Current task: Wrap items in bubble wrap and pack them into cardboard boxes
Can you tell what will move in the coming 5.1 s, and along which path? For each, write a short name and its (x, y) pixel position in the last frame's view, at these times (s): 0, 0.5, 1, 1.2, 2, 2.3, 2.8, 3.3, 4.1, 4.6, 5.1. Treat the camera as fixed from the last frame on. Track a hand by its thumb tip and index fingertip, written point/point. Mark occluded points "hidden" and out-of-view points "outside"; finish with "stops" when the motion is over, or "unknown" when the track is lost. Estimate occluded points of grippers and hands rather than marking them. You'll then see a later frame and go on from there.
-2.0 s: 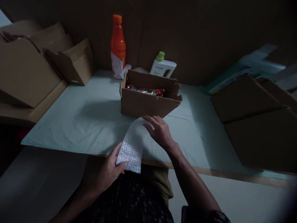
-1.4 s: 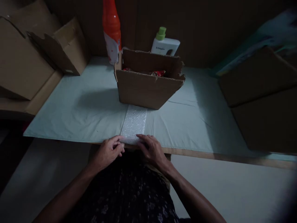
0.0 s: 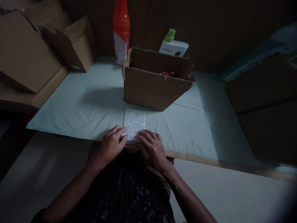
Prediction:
small bubble wrap strip: (134, 125) (135, 129) (137, 126) (134, 130) (133, 133) (128, 136) (127, 139) (132, 148) (199, 182) (181, 164) (229, 62)
left hand: (126, 134)/(128, 130) (126, 136)/(130, 131) (125, 125)/(124, 120) (126, 135)/(127, 127) (136, 146)/(136, 133) (136, 148)/(137, 133) (137, 150)/(139, 136) (141, 157)/(147, 145) (204, 199)/(198, 185) (178, 175)/(180, 165) (132, 87)/(136, 84)
right hand: (139, 142)/(135, 137) (142, 138)/(138, 134) (142, 135)/(139, 131) (142, 134)/(139, 130) (140, 144)/(140, 143) (138, 145)/(137, 145) (139, 149)/(134, 147) (142, 153)/(140, 152) (210, 182)/(202, 175) (193, 162)/(185, 156) (244, 54)/(244, 57)

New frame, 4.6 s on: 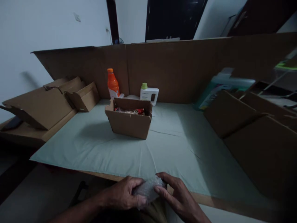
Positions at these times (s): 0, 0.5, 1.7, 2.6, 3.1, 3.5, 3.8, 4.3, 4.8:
small bubble wrap strip: (149, 191) (155, 105) hidden hidden hidden hidden hidden hidden hidden
cardboard box with clear snack bag: (130, 118) (130, 117) (129, 114) (142, 121) (74, 119) (63, 114) (64, 113) (62, 115) (62, 115)
left hand: (145, 204)/(151, 194) (110, 121)/(112, 119) (108, 122)/(102, 109) (121, 140)/(117, 127) (69, 135)/(60, 130) (69, 130)/(56, 128) (70, 129)/(56, 126) (76, 139)/(66, 133) (84, 144)/(78, 137)
right hand: (156, 185)/(154, 182) (154, 103)/(163, 102) (155, 111)/(155, 111) (152, 133)/(156, 135) (92, 116)/(92, 111) (77, 124)/(81, 116) (77, 129)/(77, 118) (78, 140)/(80, 133) (136, 143)/(138, 135)

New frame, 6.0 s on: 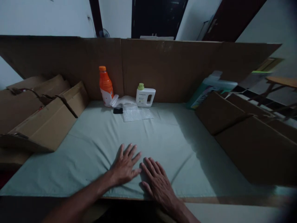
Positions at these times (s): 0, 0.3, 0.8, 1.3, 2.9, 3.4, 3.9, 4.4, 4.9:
cardboard box with tissue packs: (260, 150) (260, 150) (260, 150) (260, 150) hidden (168, 150) (151, 151) (125, 135) (125, 139)
left hand: (139, 168)/(141, 152) (137, 196)/(142, 174) (113, 162)/(114, 148) (109, 178)/(111, 160) (153, 191)/(153, 168) (134, 170)/(121, 147) (132, 169)/(122, 151) (111, 153)/(107, 150) (106, 158)/(108, 159)
right hand: (142, 180)/(140, 162) (148, 189)/(143, 172) (164, 155)/(164, 144) (174, 174)/(173, 159) unknown

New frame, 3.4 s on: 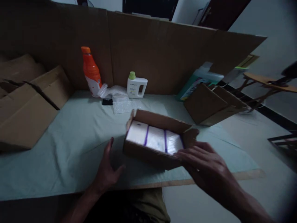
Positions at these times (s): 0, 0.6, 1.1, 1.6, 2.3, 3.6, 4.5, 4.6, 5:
cardboard box with tissue packs: (158, 141) (142, 143) (113, 129) (114, 135) (111, 129) (115, 119) (114, 122) stops
bubble wrap sheet: (127, 106) (127, 106) (127, 106) (128, 105) (159, 124) (161, 123) (160, 128) (165, 136) (169, 139)
left hand: (124, 162)/(111, 140) (121, 162)/(112, 144) (99, 147)/(95, 144) (95, 152)/(97, 152) (99, 147)/(97, 144) (101, 142)/(96, 136) (101, 140)/(95, 133) stops
right hand: (183, 155)/(176, 156) (168, 151)/(161, 147) (144, 138)/(137, 138) (140, 109)/(138, 110) (170, 133)/(168, 129) (138, 140)/(138, 129) (158, 125)/(160, 126) (163, 128)/(165, 131) (138, 141)/(139, 128)

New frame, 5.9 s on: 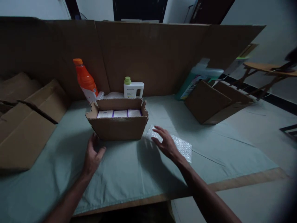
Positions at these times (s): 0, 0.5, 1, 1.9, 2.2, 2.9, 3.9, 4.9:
cardboard box with tissue packs: (118, 120) (118, 120) (118, 120) (118, 120) (118, 120) (118, 120) (118, 120) (99, 130)
bubble wrap sheet: (174, 144) (168, 164) (133, 184) (123, 176) (125, 176) (119, 107) (116, 113) (96, 126)
left hand: (104, 145)/(95, 133) (113, 171)/(112, 156) (116, 169)/(113, 153) (101, 173)/(101, 159) (101, 187)/(109, 178) (99, 109)/(100, 112) (86, 115)/(87, 108) (91, 158)/(74, 143)
right hand: (152, 137)/(151, 129) (173, 149)/(173, 152) (148, 169)/(147, 159) (146, 161)/(144, 151) (152, 175)/(146, 165) (140, 104)/(136, 104) unknown

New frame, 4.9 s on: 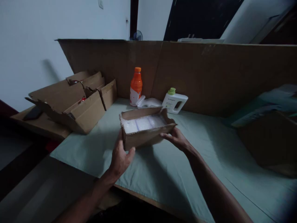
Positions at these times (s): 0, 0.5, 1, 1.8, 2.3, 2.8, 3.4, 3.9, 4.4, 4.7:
cardboard box with tissue packs: (146, 127) (118, 115) (115, 97) stops
bubble wrap sheet: (144, 123) (117, 112) (116, 91) (118, 89) hidden hidden hidden hidden hidden hidden
cardboard box with red packets: (269, 139) (269, 139) (269, 139) (269, 139) (269, 139) (260, 139) (185, 140) (178, 139) (172, 136) (178, 132)
left hand: (132, 146)/(122, 129) (118, 140)/(111, 130) (119, 111)/(110, 110) (123, 124)/(120, 119) (128, 130)/(127, 126) (128, 130)/(129, 128) (146, 150)/(145, 136) (153, 147)/(152, 144) (152, 149)/(151, 140) (153, 146)/(153, 139)
right hand: (159, 133)/(159, 129) (129, 124)/(131, 117) (121, 125)/(121, 117) (122, 126)/(119, 124) unknown

